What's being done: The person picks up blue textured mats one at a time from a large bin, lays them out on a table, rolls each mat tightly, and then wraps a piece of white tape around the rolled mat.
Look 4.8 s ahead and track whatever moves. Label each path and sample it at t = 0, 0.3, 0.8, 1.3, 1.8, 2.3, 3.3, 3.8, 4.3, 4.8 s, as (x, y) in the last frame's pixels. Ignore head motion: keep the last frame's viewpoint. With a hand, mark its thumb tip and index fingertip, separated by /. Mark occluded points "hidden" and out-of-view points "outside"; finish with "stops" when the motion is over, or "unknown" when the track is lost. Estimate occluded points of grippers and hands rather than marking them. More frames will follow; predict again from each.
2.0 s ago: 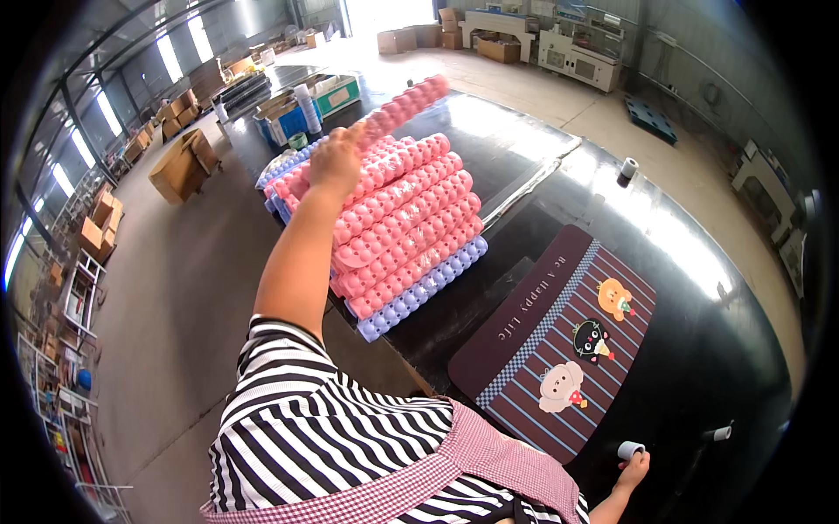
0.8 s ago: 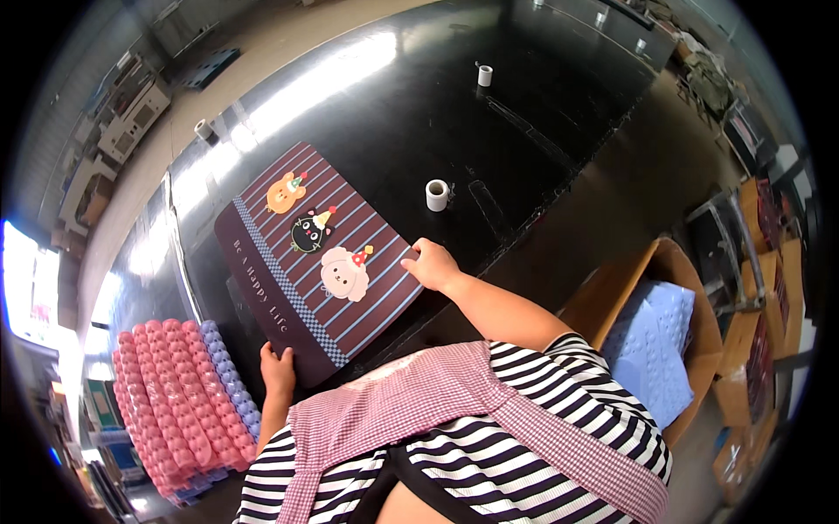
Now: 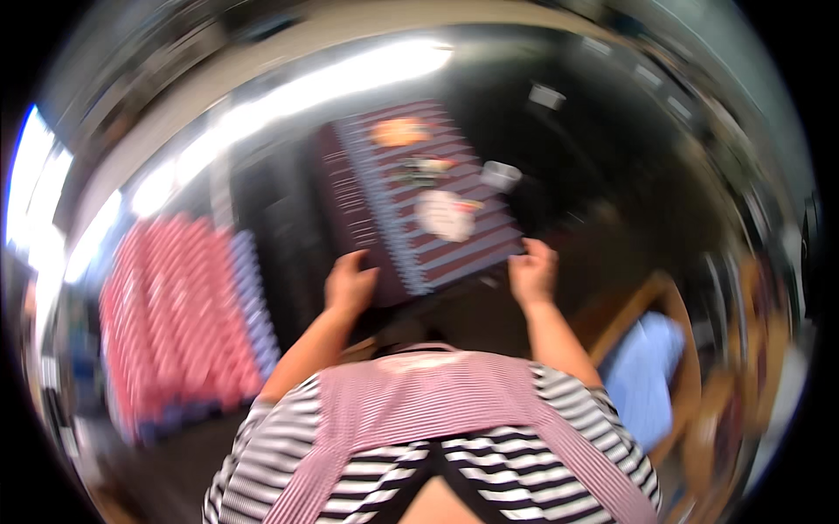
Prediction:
brown striped cartoon mat: (417, 199) (417, 193) (452, 173) stops
blue textured bath mat: (640, 386) (640, 386) (640, 386) (606, 398) (598, 392) (594, 407) (619, 396) (628, 382) stops
left hand: (373, 271)/(361, 254) (360, 267)/(355, 251) (438, 255)/(431, 238) (530, 336)/(529, 316) (534, 345)/(534, 326) (543, 344)/(549, 329) (580, 372)/(581, 361) (573, 366)/(576, 354) (570, 364)/(572, 353) (582, 375)/(585, 366)
right hand: (517, 261)/(524, 243) (521, 390)/(525, 383) (559, 418)/(561, 417) (624, 407)/(637, 403) (611, 404)/(622, 404) (572, 434)/(570, 433) (620, 411)/(615, 418) (648, 411)/(669, 422) (631, 420)/(642, 422) (631, 416)/(647, 421)

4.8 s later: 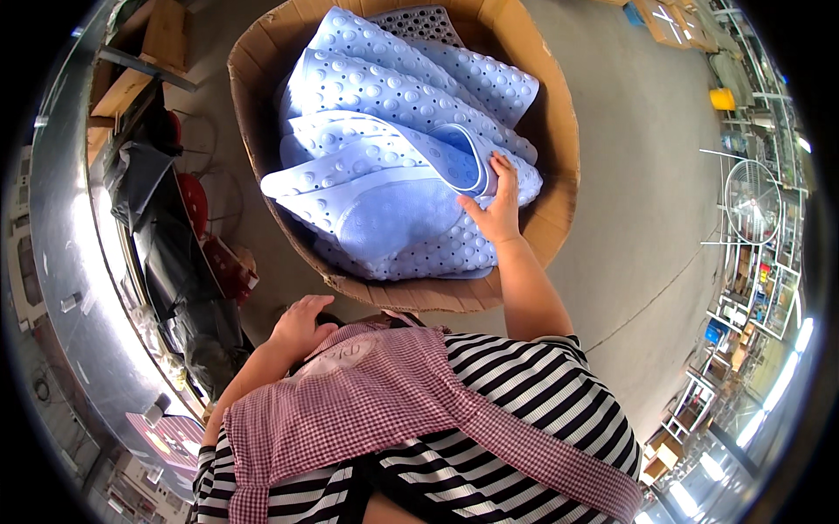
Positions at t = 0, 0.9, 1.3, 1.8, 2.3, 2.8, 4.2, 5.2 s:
blue textured bath mat: (406, 141) (406, 141) (410, 139) (414, 140) (415, 141) (418, 139) (435, 145) (507, 174)
left hand: (334, 331)/(328, 300) (453, 227)/(462, 202) (478, 205)/(477, 201) (482, 202)/(480, 198) (477, 211)/(481, 207) (480, 209)/(487, 201) (479, 199)/(484, 200) (474, 192)/(476, 187)
right hand: (460, 197)/(491, 161) (500, 188)/(495, 164) (486, 188)/(494, 164) (499, 189)/(501, 178) (493, 177)/(499, 191) (494, 196)/(499, 192) (472, 204)/(472, 201) (471, 203)/(471, 197)

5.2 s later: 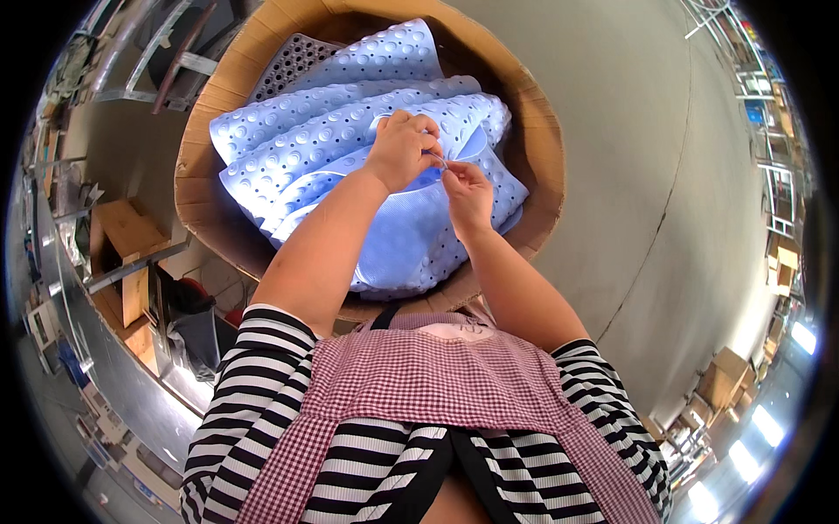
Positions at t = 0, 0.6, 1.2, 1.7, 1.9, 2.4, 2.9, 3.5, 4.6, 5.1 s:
left hand: (436, 165)/(434, 159) (433, 170)/(431, 165) (433, 167)/(432, 158) (434, 167)/(435, 159) (434, 165)/(434, 156) (430, 166)/(435, 156) (431, 155)/(435, 149) (434, 148)/(435, 149) stops
right hand: (445, 174)/(443, 168) (447, 180)/(446, 173) (444, 182)/(443, 169) (448, 179)/(448, 170) (448, 180)/(445, 168) (443, 179)/(447, 167) (447, 173)/(443, 147) (446, 164)/(447, 152) stops

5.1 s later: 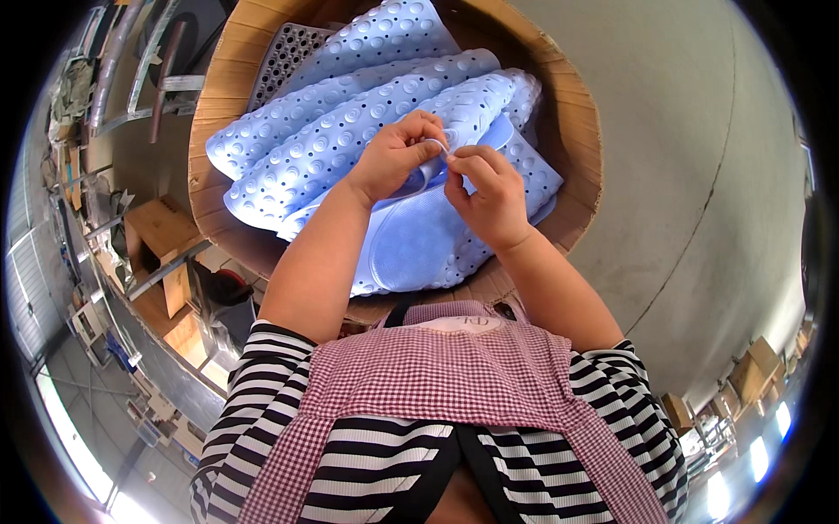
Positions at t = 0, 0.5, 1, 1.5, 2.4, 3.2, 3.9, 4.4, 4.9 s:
blue textured bath mat: (467, 107) (463, 108) (448, 102) (488, 196) hidden (371, 470) (422, 451) outside outside
left hand: (440, 150)/(444, 149) (434, 155)/(439, 148) (411, 171)/(374, 151) (437, 316)/(432, 280) unknown
right hand: (452, 171)/(453, 164) (439, 182)/(461, 184) (479, 207)/(482, 207) (542, 222)/(523, 258) unknown

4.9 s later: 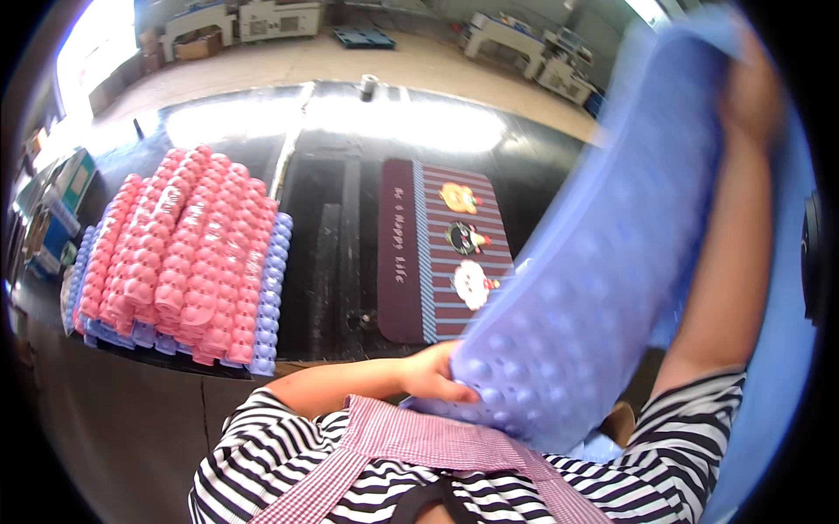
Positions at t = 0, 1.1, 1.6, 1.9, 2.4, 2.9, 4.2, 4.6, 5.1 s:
white tape roll: hidden hidden (504, 236) (531, 241) (566, 248) stops
blue textured bath mat: (596, 262) (414, 224) (416, 169) (400, 208) (403, 210) (401, 207) (444, 255) (479, 247) (479, 247)
left hand: (472, 401)/(497, 364) (309, 286)/(302, 286) (297, 223)/(301, 209) (303, 273)/(307, 268) (318, 296)/(309, 299) (317, 277)/(296, 275) (340, 315)/(313, 274) (460, 342)/(472, 313) (499, 442)/(511, 423)

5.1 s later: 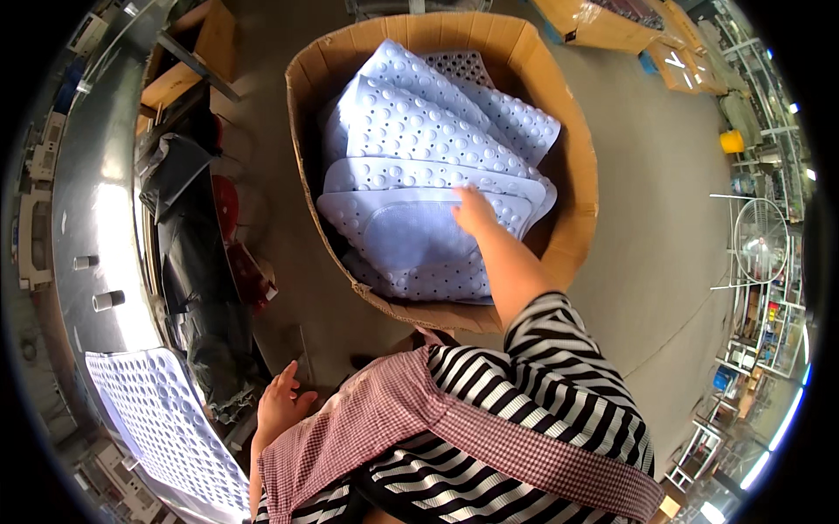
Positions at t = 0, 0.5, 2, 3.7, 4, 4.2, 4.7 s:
blue textured bath mat: (426, 236) (432, 219) (453, 270) hidden hidden (120, 404) (170, 417)
left hand: (313, 399)/(291, 367) (352, 323)/(352, 289) (377, 333)/(379, 326) unknown
right hand: (452, 209)/(457, 191) (446, 201)/(450, 181) (554, 266)/(557, 261) unknown

